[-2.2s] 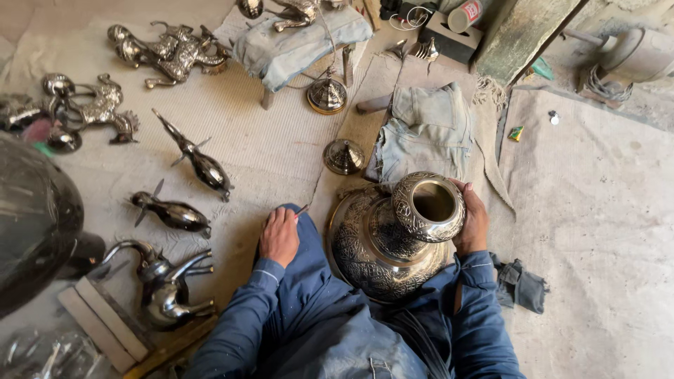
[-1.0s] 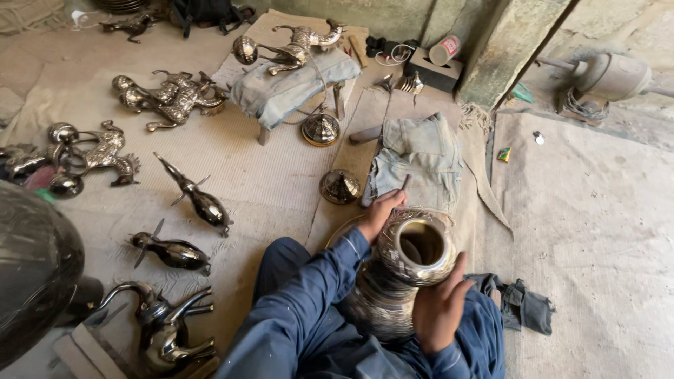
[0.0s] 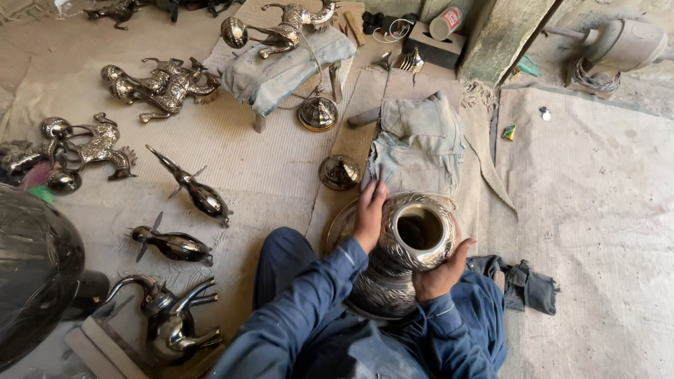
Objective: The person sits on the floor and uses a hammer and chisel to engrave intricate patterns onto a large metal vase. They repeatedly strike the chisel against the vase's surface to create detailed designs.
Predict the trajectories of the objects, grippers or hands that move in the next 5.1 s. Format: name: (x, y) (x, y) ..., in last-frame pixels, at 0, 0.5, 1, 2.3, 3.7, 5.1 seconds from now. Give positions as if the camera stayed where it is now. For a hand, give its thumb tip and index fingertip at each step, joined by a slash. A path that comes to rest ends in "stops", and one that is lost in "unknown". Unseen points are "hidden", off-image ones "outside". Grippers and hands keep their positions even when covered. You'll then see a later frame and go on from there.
small chisel with red band: (380, 176) (357, 195) (353, 210) (442, 225) (448, 240) (412, 216)
wooden stick mallet: (499, 281) (499, 299) (500, 315) (521, 242) (515, 284) (464, 193)
left hand: (383, 186)/(388, 188) (360, 204)/(364, 202) (364, 222)/(360, 211) (431, 244)/(448, 216) (429, 256)/(458, 243) (422, 234)/(416, 210)
right hand: (471, 239)/(445, 212) (488, 277)/(481, 271) (486, 323)/(500, 320) (543, 292)/(546, 261) (504, 320)/(534, 300) (520, 217)/(499, 194)

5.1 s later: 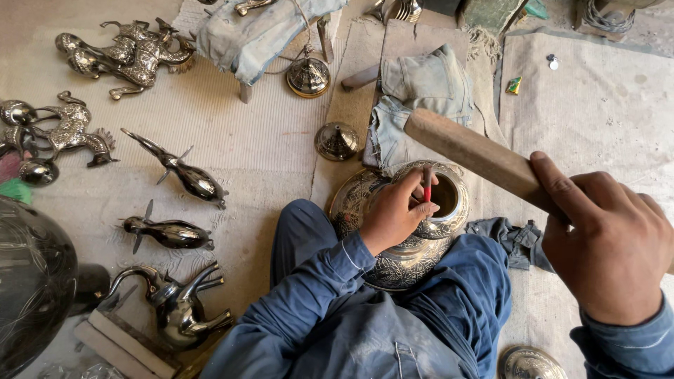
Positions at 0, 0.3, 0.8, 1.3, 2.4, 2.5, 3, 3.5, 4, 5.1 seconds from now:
small chisel with red band: (428, 189) (426, 192) (416, 198) (416, 203) (465, 203) (439, 193) (439, 198) (467, 218) (451, 198) (414, 196)
wooden stick mallet: (500, 168) (490, 182) (497, 185) (504, 195) (536, 263) (534, 253) (516, 208) (571, 259) (551, 216) (500, 193)
left hand: (438, 208)/(432, 182) (439, 206)/(429, 189) (434, 207)/(419, 199) (432, 208)/(417, 197) (459, 225)/(480, 203) (446, 214)/(452, 182) (443, 217)/(443, 191) (452, 233)/(481, 213) (446, 217)/(457, 184) (426, 209)/(415, 194)
right hand: (556, 188)/(534, 164) (556, 189)/(528, 165) (544, 199)/(509, 166) (527, 200)/(504, 170) (521, 295)/(548, 277) (523, 289)/(550, 267) (573, 246)/(567, 224) (553, 291)/(575, 269) (552, 260)/(572, 238) (586, 226)/(551, 192)

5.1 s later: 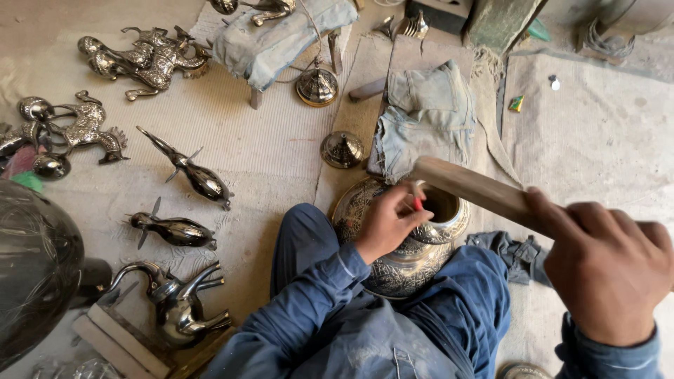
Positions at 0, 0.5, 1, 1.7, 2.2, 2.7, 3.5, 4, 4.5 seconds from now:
small chisel with red band: (417, 201) (273, 239) (320, 160) (266, 199) hidden hidden hidden (236, 277) (329, 221)
wooden stick mallet: (500, 200) (523, 310) hidden hidden hidden hidden hidden hidden hidden
left hand: (429, 214)/(419, 200) (283, 241)/(281, 238) (330, 158)/(332, 160) (268, 198)/(268, 195) (267, 252)/(263, 239) (262, 256)/(260, 248) (256, 256)/(254, 253) (247, 263)/(246, 260) (338, 212)/(338, 207)
right hand: (583, 234)/(550, 201) (512, 318)/(533, 316) (433, 220)/(469, 178) (467, 201)/(471, 198) (444, 238)/(443, 234) (453, 266)/(457, 261) (447, 262)/(456, 254) (448, 238)/(454, 239) (464, 234)/(460, 236)

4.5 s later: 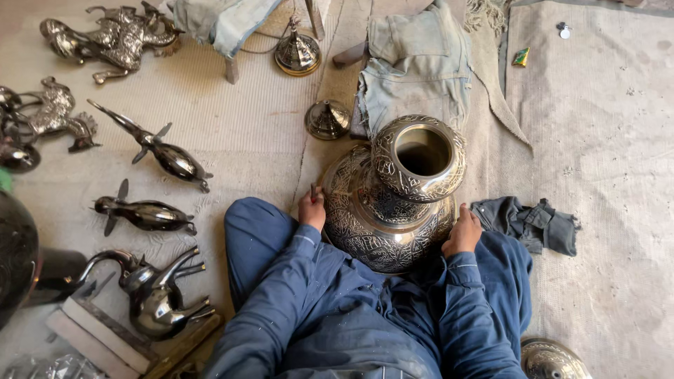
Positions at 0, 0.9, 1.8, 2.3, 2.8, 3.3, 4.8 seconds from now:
large engraved metal vase: (393, 200) (383, 191) (381, 232) (388, 209) (388, 203) (392, 203) (389, 194)
small chisel with red band: (314, 193) (308, 199) (258, 232) (265, 212) (264, 205) (267, 200) (284, 173)
left hand: (323, 183)/(323, 178) (317, 185)/(318, 187) (268, 224)/(275, 241) (273, 205)/(275, 220) (274, 197)/(274, 206) (260, 204)/(258, 192) (303, 167)/(314, 168)
right hand: (466, 198)/(462, 201) (405, 143)/(414, 155) (460, 58)/(459, 91) (456, 52)/(445, 74) (446, 86)/(462, 54) (466, 262)/(473, 246) (441, 276)/(468, 244)

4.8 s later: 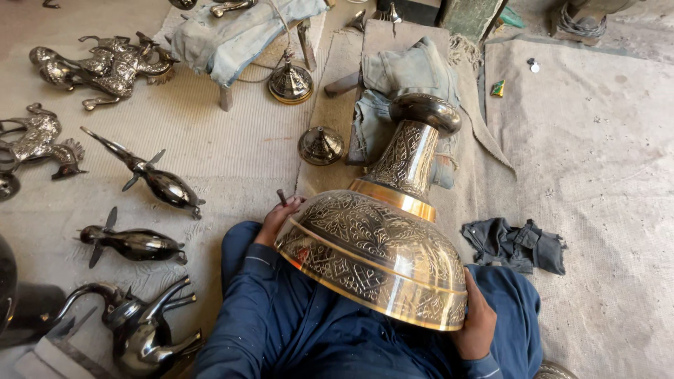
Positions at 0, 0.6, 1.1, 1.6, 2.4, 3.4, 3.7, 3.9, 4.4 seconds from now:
large engraved metal vase: (386, 219) (395, 258) (397, 261) (391, 284) stops
small chisel with red band: (282, 199) (273, 252) (316, 203) (345, 136) (337, 186) (277, 265) (265, 258) (253, 248) (346, 169)
low wooden bench padded with denim cloth: (406, 95) (406, 95) (406, 95) (408, 96) (400, 126) (401, 141) stops
left hand: (301, 193)/(311, 194) (289, 248)/(302, 249) (329, 203)/(338, 202) (358, 128)/(359, 137) (349, 182)/(348, 194) (295, 260)/(308, 245) (267, 252)/(269, 246) (263, 244)/(255, 240) (354, 184)/(353, 164)
right hand: (443, 299)/(468, 267) (495, 331)/(510, 299) (493, 349)/(496, 295) (437, 220)/(421, 220) (432, 229)/(405, 230) (437, 243)/(412, 259) (513, 272)/(514, 267) (534, 324)/(539, 319) (505, 321)/(515, 310)

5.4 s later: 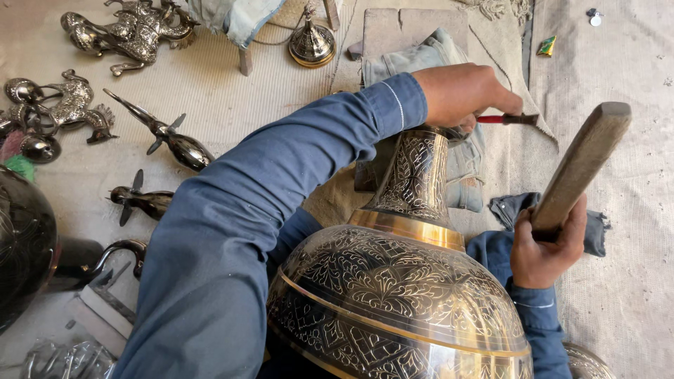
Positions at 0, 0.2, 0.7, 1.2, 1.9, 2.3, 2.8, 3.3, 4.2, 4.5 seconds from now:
small chisel with red band: (497, 119) (497, 128) (494, 122) (490, 108) (455, 101) (437, 109) (460, 111) (484, 112) (502, 118) (501, 126)
wooden stick mallet: (578, 172) (579, 173) (546, 157) (594, 141) (533, 128) (514, 142) (512, 137) (549, 147) (533, 167) (552, 172)
left hand: (470, 133)/(519, 112) (469, 135)/(514, 121) (468, 134)/(505, 118) (473, 126)/(493, 98) (460, 115)/(463, 93) (446, 118)/(439, 102) (445, 118)/(445, 103) (471, 130)/(493, 107) (475, 135)/(523, 114) (475, 134)/(514, 122)
right hand: (531, 213)/(581, 189) (535, 211)/(588, 188) (522, 210)/(561, 172) (558, 205)/(609, 166) (599, 169)/(592, 129) (588, 178)/(559, 138) (586, 168)/(569, 137) (568, 211)/(589, 166) (488, 198)/(509, 199) (511, 197)/(531, 202)

